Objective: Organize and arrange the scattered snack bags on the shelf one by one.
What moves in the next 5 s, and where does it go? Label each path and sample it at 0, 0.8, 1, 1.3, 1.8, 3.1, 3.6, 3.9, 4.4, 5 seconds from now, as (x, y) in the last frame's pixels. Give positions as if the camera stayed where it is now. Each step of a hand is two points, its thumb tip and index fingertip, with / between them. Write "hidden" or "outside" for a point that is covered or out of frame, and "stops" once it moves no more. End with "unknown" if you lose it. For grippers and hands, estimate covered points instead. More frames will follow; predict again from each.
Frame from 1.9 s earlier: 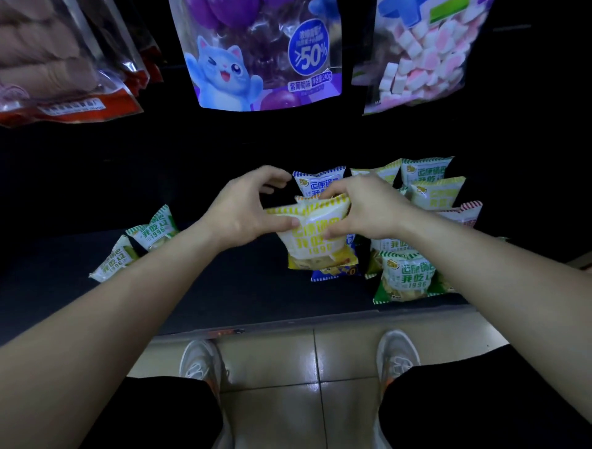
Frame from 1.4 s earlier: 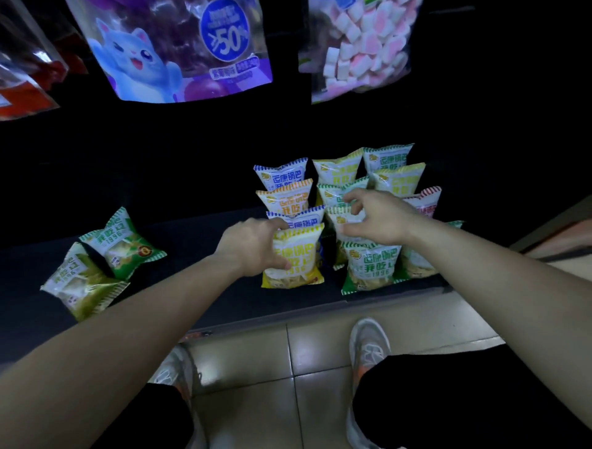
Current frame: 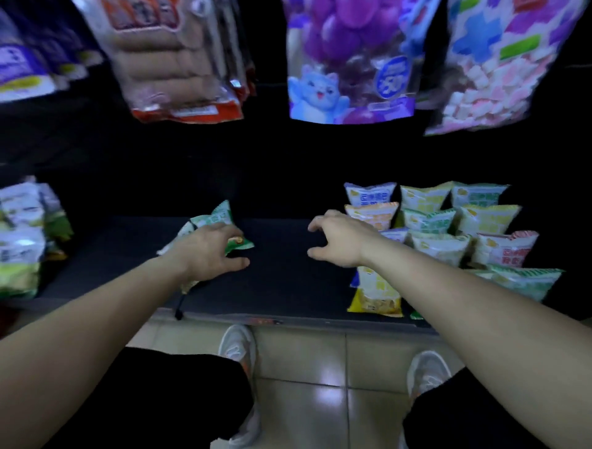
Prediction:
green and white snack bag: (220, 222) (215, 230) (210, 229) (221, 219) (277, 228) (323, 211) (319, 204) stops
olive and white snack bag: (178, 246) (178, 246) (178, 246) (178, 246) (178, 246) (178, 246) (178, 246) (178, 246) (179, 255) (202, 256)
left hand: (249, 261)/(240, 232) (179, 263)/(168, 238) (181, 263)/(171, 239) (191, 250)/(180, 225) (273, 238)/(266, 208) (322, 215)/(320, 188) (287, 208)/(281, 186) (192, 257)/(185, 232) (151, 277)/(139, 256) (159, 269)/(147, 248)
right hand: (307, 249)/(309, 224) (217, 240)/(239, 232) (209, 244)/(229, 235) (226, 240)/(243, 212) (289, 261)/(300, 206) (363, 239)/(367, 222) (313, 235)/(318, 215) (257, 253)/(262, 232) (186, 265)/(203, 250) (206, 272)/(219, 249)

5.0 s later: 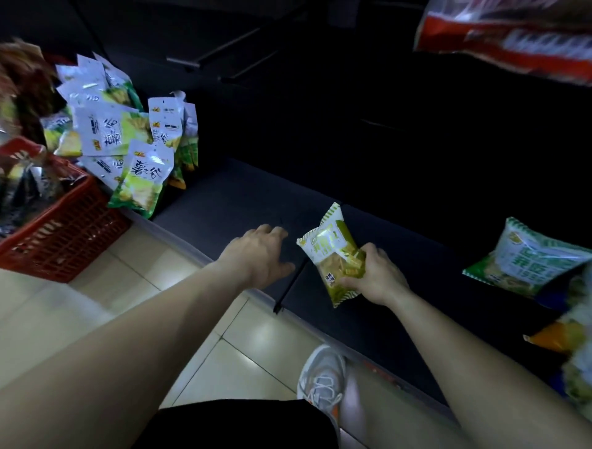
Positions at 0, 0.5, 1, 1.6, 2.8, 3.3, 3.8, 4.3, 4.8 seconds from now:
yellow and white snack bag: (576, 433) (576, 433) (576, 433) (576, 433) (576, 433) outside outside outside outside
olive and white snack bag: (334, 255) (516, 311) (545, 319) (528, 300) (516, 285) stops
left hand: (295, 264)/(285, 227) (523, 338)/(479, 269) (553, 340)/(557, 260) (531, 314)/(546, 264) outside outside outside outside outside
right hand: (338, 283)/(359, 256) (532, 380)/(549, 299) outside outside outside outside outside outside outside

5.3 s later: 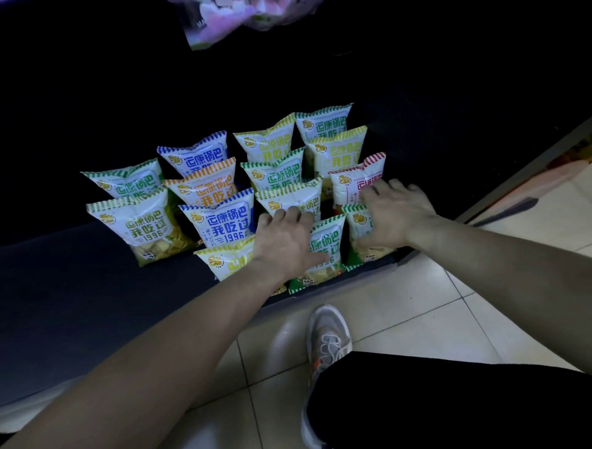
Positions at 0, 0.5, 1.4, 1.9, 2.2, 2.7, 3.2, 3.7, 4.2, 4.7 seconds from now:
green and white snack bag: (319, 252) (316, 270) stops
green and white snack bag: (369, 233) (372, 245) stops
olive and white snack bag: (291, 199) (303, 221) (309, 219) (302, 223) stops
red and white snack bag: (357, 181) (354, 201) (355, 198) (347, 180) stops
green and white snack bag: (274, 173) (274, 173) (274, 173) (288, 184) (293, 182) (293, 182) (286, 184) stops
yellow and white snack bag: (338, 152) (338, 152) (338, 152) (329, 168) (328, 166) (329, 158) stops
yellow and white snack bag: (266, 143) (266, 143) (266, 143) (266, 143) (266, 143) (266, 143) (285, 152) (275, 156) stops
blue and white snack bag: (221, 221) (221, 221) (221, 221) (221, 221) (221, 221) (221, 221) (221, 221) (226, 235) (231, 237) (245, 232)
left hand: (331, 252)/(308, 215) (306, 223)/(290, 188) (317, 216)/(302, 179) (293, 190)/(279, 159) (297, 185)/(286, 160) (302, 176)/(286, 150) (284, 156)/(275, 132) (238, 225)/(231, 196) (245, 230)/(241, 201) (259, 223)/(255, 198)
right hand: (353, 243)/(365, 197) (359, 210)/(346, 171) (348, 191)/(340, 164) (334, 176)/(325, 141) (339, 168)/(327, 144) (328, 152)/(326, 129) (312, 139)/(318, 122) (287, 223)/(285, 191) (304, 229)/(288, 196) (307, 229)/(292, 196)

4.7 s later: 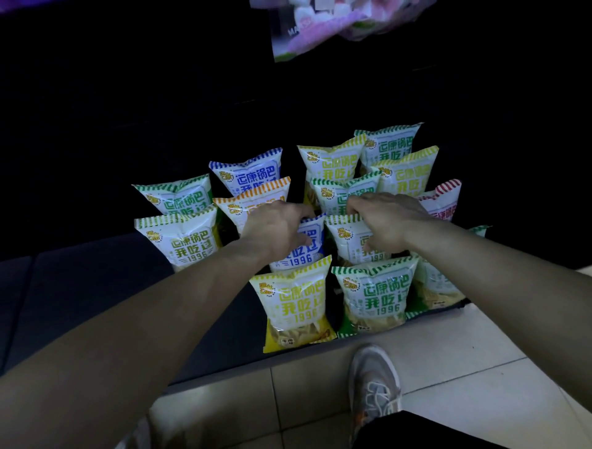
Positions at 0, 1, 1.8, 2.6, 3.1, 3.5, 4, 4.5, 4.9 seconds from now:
yellow and white snack bag: (295, 305) (295, 305) (295, 305) (295, 305) (295, 305) (297, 305) (305, 292) (309, 297) (301, 303)
green and white snack bag: (376, 295) (376, 295) (376, 295) (376, 295) (376, 295) (371, 302) (371, 297) (372, 300) (359, 316)
orange and white snack bag: (252, 202) (267, 202) (281, 198) stops
blue and white snack bag: (248, 172) (248, 172) (257, 169) (279, 166) (270, 167) stops
left hand: (313, 234)/(309, 207) (274, 205)/(263, 179) (257, 172)/(242, 144) (276, 165)/(268, 153) (288, 170)/(273, 147) (309, 336)/(293, 260) (315, 323)/(297, 264) (315, 325)/(304, 260) (276, 286)/(241, 223)
right hand: (364, 246)/(349, 208) (330, 199)/(327, 171) (324, 169)/(326, 146) (320, 168)/(320, 143) (333, 178)/(333, 152) (378, 326)/(354, 257) (400, 301)/(363, 258) (395, 322)/(363, 258) (308, 262)/(324, 209)

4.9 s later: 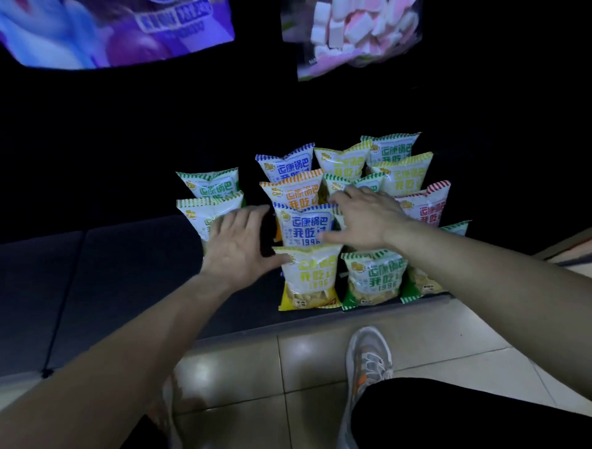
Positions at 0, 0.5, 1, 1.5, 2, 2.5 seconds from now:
olive and white snack bag: (209, 218) (218, 225) (219, 223) (229, 221) stops
left hand: (289, 255)/(263, 204) (211, 236)/(194, 192) (203, 226)/(189, 179) (218, 225)/(202, 177) (213, 227)/(190, 184) (228, 229)/(203, 194)
right hand: (315, 236)/(331, 198) (234, 217)/(233, 183) (223, 223)/(221, 192) (234, 219)/(234, 188) (223, 182)/(223, 161) (239, 177)/(225, 167)

